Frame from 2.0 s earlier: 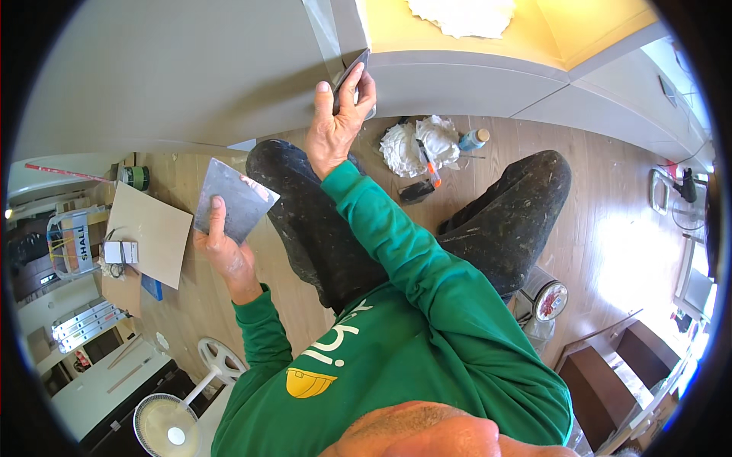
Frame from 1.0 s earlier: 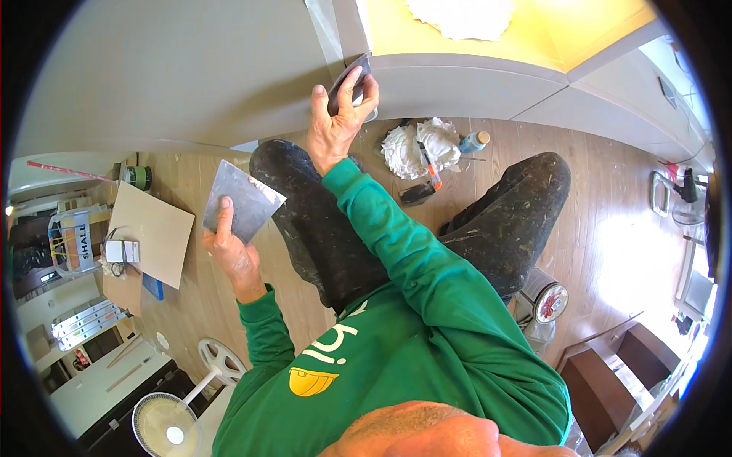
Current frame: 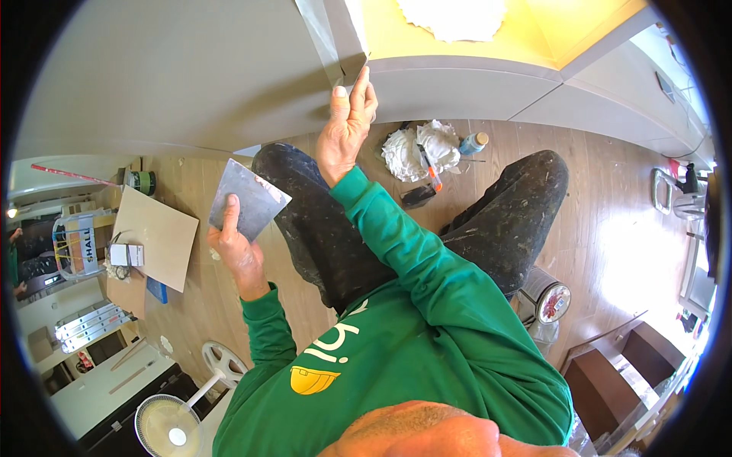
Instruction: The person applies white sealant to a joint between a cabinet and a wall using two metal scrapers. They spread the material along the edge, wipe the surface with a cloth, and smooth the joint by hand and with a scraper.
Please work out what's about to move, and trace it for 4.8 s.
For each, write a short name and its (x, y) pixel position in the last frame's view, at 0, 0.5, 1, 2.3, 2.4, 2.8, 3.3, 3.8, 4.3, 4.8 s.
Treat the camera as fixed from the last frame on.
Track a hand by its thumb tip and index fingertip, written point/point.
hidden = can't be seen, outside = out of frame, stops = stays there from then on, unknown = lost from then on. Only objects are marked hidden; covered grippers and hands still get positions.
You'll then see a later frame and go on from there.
wide metal scraper: (247, 200) (250, 194) (272, 182) (348, 132) (352, 134) (280, 152) (254, 199) (255, 196) stops
narrower dark metal scraper: (357, 79) (348, 82) (361, 115) (394, 163) (395, 164) (391, 132) (373, 91) (367, 90) (354, 91) (362, 90)
left hand: (229, 196)/(232, 191) (233, 192)/(235, 186) (250, 175)/(255, 166) (355, 143)/(355, 135) (360, 145)/(358, 136) (284, 160)/(284, 154) (248, 200)/(251, 198) stops
right hand: (337, 92)/(366, 68) (332, 101)/(356, 74) (366, 124)/(369, 96) (413, 155)/(400, 134) (411, 154)/(398, 133) (399, 142)/(394, 115) (370, 103)/(378, 75) (350, 102)/(375, 74) (331, 104)/(360, 75) (346, 97)/(370, 71)

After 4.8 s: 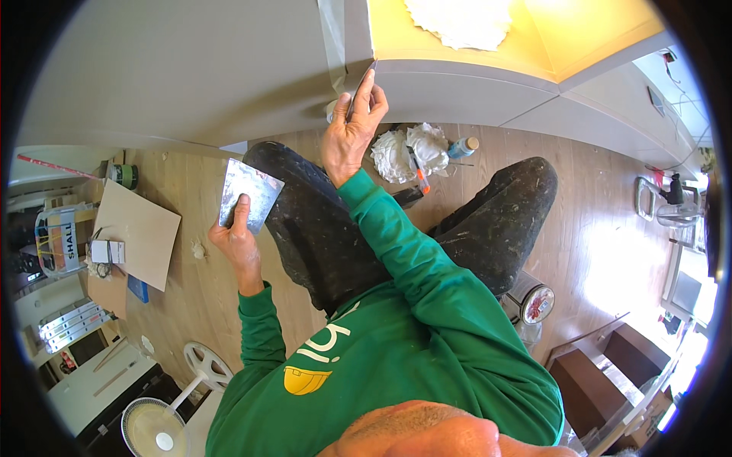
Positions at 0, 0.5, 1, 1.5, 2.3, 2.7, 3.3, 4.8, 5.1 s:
wide metal scraper: (249, 195) (250, 193) (265, 186) (291, 169) (310, 180) (320, 168) (350, 165) (532, 130) (530, 121)
narrower dark metal scraper: (360, 89) (365, 104) (507, 158) (549, 128) (543, 137) (516, 118) (507, 122) (547, 173) (549, 166)
left hand: (242, 197)/(244, 194) (242, 195)/(244, 192) (256, 187)/(253, 180) (283, 164)/(278, 154) (302, 174)/(297, 166) (313, 161)/(305, 149) (345, 158)/(336, 145) (541, 127)/(533, 113) (540, 127)/(536, 113)
right hand: (344, 96)/(370, 71) (360, 117)/(372, 89) (516, 166)/(524, 142) (534, 134)/(553, 119) (545, 142)/(553, 128) (538, 123)/(535, 98) (530, 118)/(526, 89) (541, 183)/(550, 159) (538, 189)/(553, 167)

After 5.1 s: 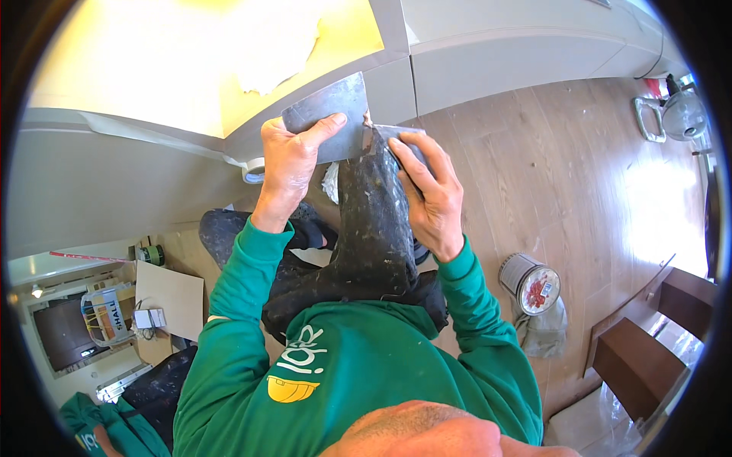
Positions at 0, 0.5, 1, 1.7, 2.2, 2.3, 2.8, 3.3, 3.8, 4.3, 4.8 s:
wide metal scraper: (328, 119) (234, 116) (236, 167) (248, 177) (250, 179) (250, 179) (248, 185) (243, 193) (286, 170) (250, 192) (259, 224)
narrower dark metal scraper: (397, 144) (411, 117) (372, 79) (380, 105) (384, 73) (383, 66) (392, 99) (385, 74) (330, 171) (330, 217) (273, 214)
left hand: (341, 117)/(338, 105) (233, 117)/(226, 103) (232, 164)/(225, 154) (247, 175)/(239, 163) (247, 177)/(242, 166) (248, 177)/(242, 165) (246, 181)/(241, 170) (242, 192)/(233, 180) (272, 163)/(284, 151) (248, 196)/(253, 180) (254, 215)/(265, 212)
right hand: (403, 175)/(394, 145) (418, 122)/(413, 104) (401, 78)/(391, 74) (402, 101)/(392, 99) (408, 69)/(396, 69) (408, 55)/(394, 55) (404, 101)/(400, 90) (383, 76)/(389, 57) (339, 179)/(331, 148) (341, 210)/(335, 195) (281, 229)/(260, 213)

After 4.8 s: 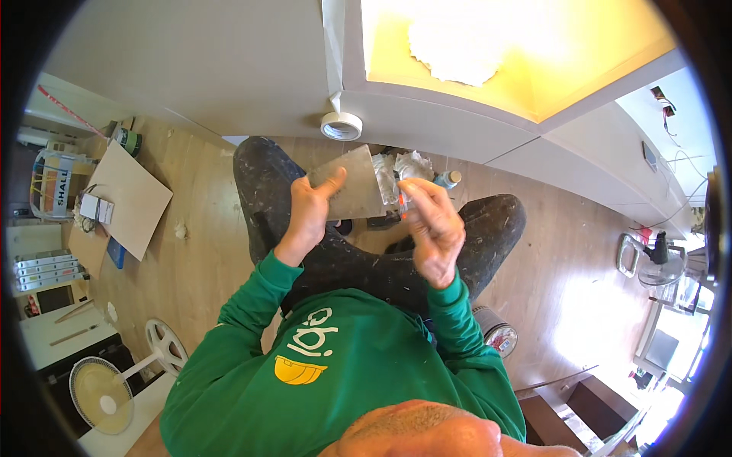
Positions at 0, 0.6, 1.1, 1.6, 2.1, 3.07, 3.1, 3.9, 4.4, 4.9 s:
wide metal scraper: (348, 185) (323, 134) (242, 110) (202, 180) (206, 185) (207, 189) (207, 189) (219, 187) (309, 154) (243, 169)
narrower dark metal scraper: (409, 194) (406, 158) (358, 169) (357, 91) (353, 87) (338, 95) (340, 96) (341, 84) (354, 190) (366, 121)
left hand: (352, 174)/(359, 177) (327, 124)/(327, 116) (240, 111)/(233, 104) (194, 173)/(194, 169) (197, 177)/(198, 174) (198, 181)/(198, 180) (198, 181)/(198, 180) (212, 181)/(211, 177) (295, 139)/(306, 135) (230, 156)/(239, 151)
right hand: (402, 211)/(402, 187) (418, 195)/(396, 162) (369, 181)/(361, 154) (347, 109)/(365, 86) (333, 98)/(359, 79) (321, 98)/(354, 84) (322, 102)/(352, 87) (318, 91)/(351, 75) (352, 201)/(345, 173) (389, 116)/(381, 115)

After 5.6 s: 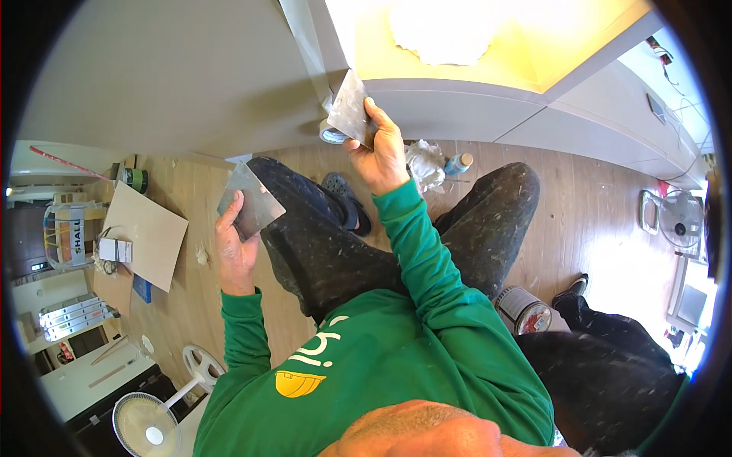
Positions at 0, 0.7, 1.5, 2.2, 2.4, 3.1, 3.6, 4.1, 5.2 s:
wide metal scraper: (249, 201) (316, 180) (371, 175) (260, 159) (303, 168) (428, 111) (482, 147) (437, 130) (403, 205)
narrower dark metal scraper: (351, 110) (370, 192) (422, 198) (330, 179) (359, 179) (479, 196) (540, 151) (485, 169) (446, 212)
left hand: (233, 193)/(241, 186) (302, 171)/(309, 160) (373, 165)/(383, 164) (273, 168)/(261, 139) (323, 185)/(320, 171) (419, 84)/(436, 76) (480, 130)/(489, 131) (449, 125)/(445, 119) (413, 226)/(410, 224)
right hand: (373, 100)/(364, 99) (382, 221)/(366, 201) (423, 219)/(420, 194) (349, 170)/(346, 149) (369, 167)/(370, 141) (498, 218)/(497, 192) (548, 172)/(553, 140) (480, 181)/(482, 154) (454, 205)/(450, 202)

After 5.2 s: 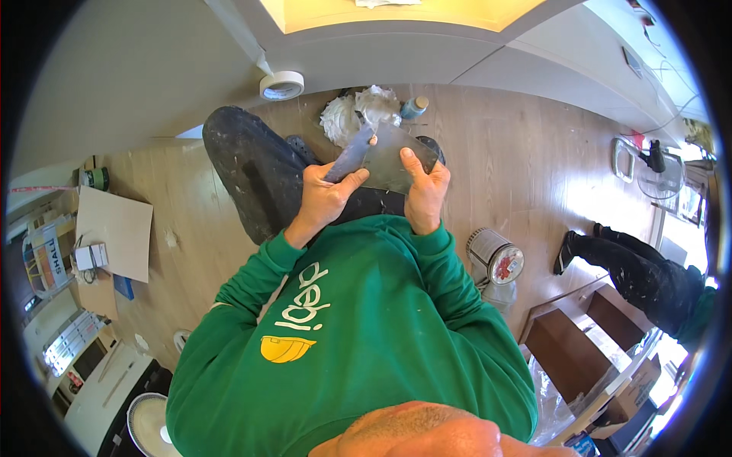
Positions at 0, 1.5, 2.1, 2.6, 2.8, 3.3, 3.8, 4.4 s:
wide metal scraper: (351, 155) (176, 200) (175, 196) (175, 218) (179, 211) (173, 201) (187, 197) (203, 185)
narrower dark metal scraper: (397, 159) (210, 221) (194, 214) (203, 236) (211, 229) (205, 224) (236, 227) (258, 222)
small crumpled white cloth: (170, 239) (170, 239) (186, 245) (210, 253) (212, 246) (234, 243) (134, 218) (150, 214)
left hand: (363, 176)/(361, 174) (187, 240)/(188, 239) (198, 236)/(198, 236) (218, 243)/(212, 246) (223, 239)/(221, 242) (238, 239)/(234, 245) (139, 227)/(137, 208) (173, 210)/(147, 190)
right hand: (405, 151)/(401, 147) (185, 205)/(192, 208) (180, 198)/(185, 202) (183, 219)/(190, 224) (188, 212)/(194, 218) (183, 205)/(189, 212) (200, 198)/(208, 201) (218, 191)/(223, 195)

